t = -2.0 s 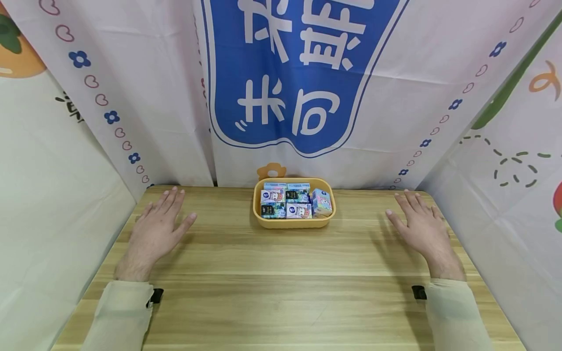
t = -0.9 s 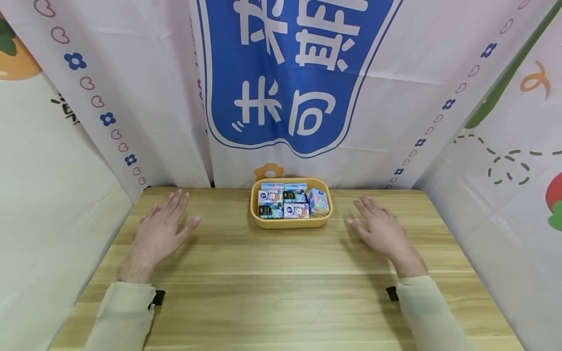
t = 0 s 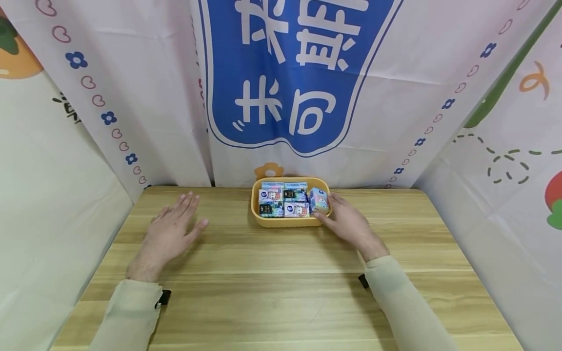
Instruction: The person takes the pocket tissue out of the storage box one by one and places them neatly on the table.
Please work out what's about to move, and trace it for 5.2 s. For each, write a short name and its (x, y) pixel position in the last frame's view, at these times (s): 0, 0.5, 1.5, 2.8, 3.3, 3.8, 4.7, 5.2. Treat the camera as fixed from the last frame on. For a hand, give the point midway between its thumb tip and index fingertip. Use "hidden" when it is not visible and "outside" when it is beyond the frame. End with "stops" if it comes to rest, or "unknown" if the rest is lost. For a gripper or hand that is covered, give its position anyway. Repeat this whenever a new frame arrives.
yellow storage box: (292, 203) (302, 205) (319, 210) (319, 210) (319, 210) stops
black and teal tissue pack: (271, 210) (281, 212) (299, 218) (299, 218) (301, 217) (303, 217) stops
pink and lilac tissue pack: (271, 195) (281, 197) (297, 202) (297, 202) (299, 201) (302, 198) hidden hidden
light blue pastel tissue pack: (320, 201) (329, 204) (346, 210) stops
left hand: (195, 208) (196, 209) (206, 213) (277, 213) (295, 217) (300, 219) stops
right hand: (314, 203) (325, 207) (342, 214) stops

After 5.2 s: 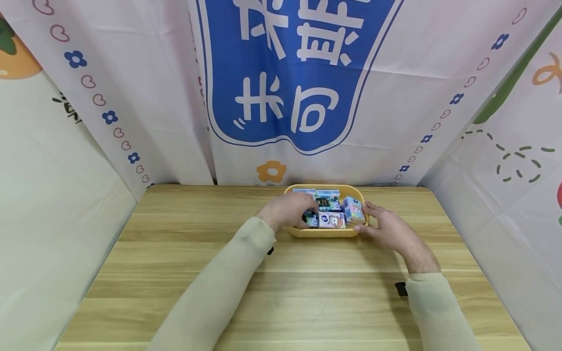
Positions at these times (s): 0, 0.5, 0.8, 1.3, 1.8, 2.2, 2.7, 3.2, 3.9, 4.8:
black and teal tissue pack: (309, 217) (309, 217) (307, 213) (300, 207) (287, 202) (270, 197) (251, 198) (234, 199) (212, 203) (198, 207)
left hand: (305, 221) (305, 220) (307, 218) (298, 212) (284, 205) (269, 200) (249, 200) (232, 201) (210, 205) (197, 211)

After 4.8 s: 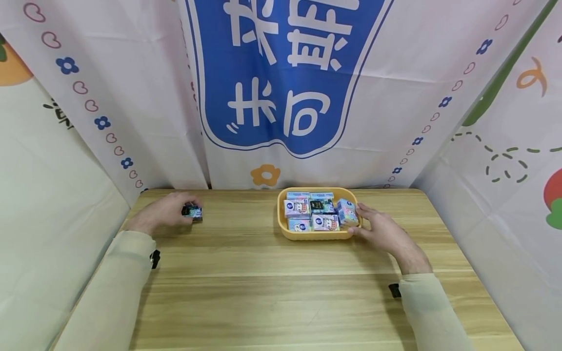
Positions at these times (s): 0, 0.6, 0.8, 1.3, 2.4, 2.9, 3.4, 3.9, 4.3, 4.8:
left hand: (191, 215) (188, 216) (186, 217) (194, 213) (236, 200) (258, 201) (276, 204) (289, 209) (295, 210) (298, 210)

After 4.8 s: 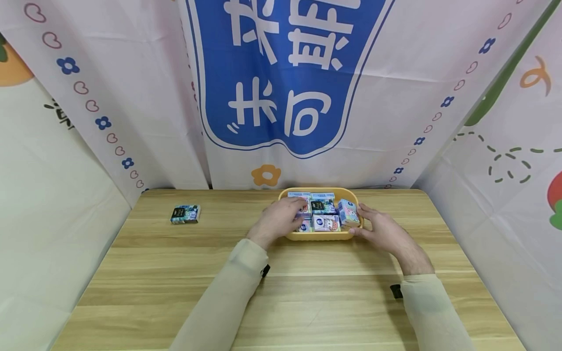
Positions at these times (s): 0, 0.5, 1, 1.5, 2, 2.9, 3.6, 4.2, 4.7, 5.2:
pink and lilac tissue pack: (300, 207) (301, 206) (301, 205) (302, 203) (301, 200) (291, 196) (274, 194) (252, 196) (237, 197) (225, 201)
left hand: (299, 211) (297, 210) (297, 212) (297, 206) (296, 203) (285, 196) (268, 194) (246, 195) (229, 199) (218, 203)

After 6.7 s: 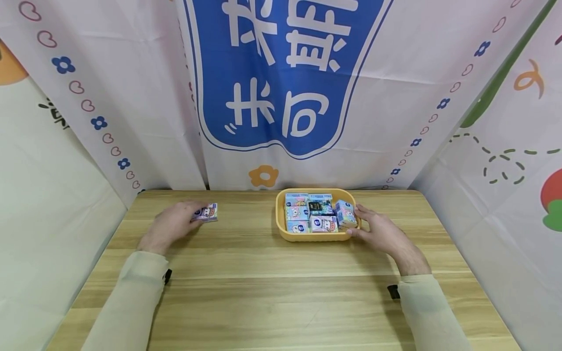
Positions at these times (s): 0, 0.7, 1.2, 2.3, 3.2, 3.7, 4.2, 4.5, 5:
left hand: (199, 213) (194, 214) (207, 212) (248, 210) (284, 214) (306, 216) (322, 217) (331, 214) (339, 213)

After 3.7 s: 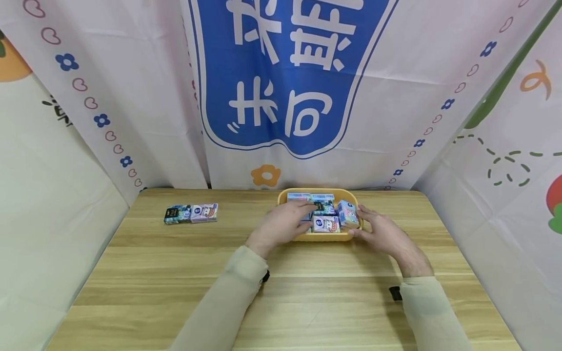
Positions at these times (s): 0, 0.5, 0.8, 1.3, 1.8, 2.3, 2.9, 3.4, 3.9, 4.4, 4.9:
light blue pastel tissue pack: (348, 214) (348, 214) (348, 214) (348, 214) (348, 214) (345, 214) (335, 209) (322, 203) (307, 198) (292, 194) (279, 193)
left hand: (308, 216) (324, 217) (333, 214) (341, 213) (342, 215) (339, 213) (325, 208) (314, 203) (299, 199) (284, 196) (270, 194)

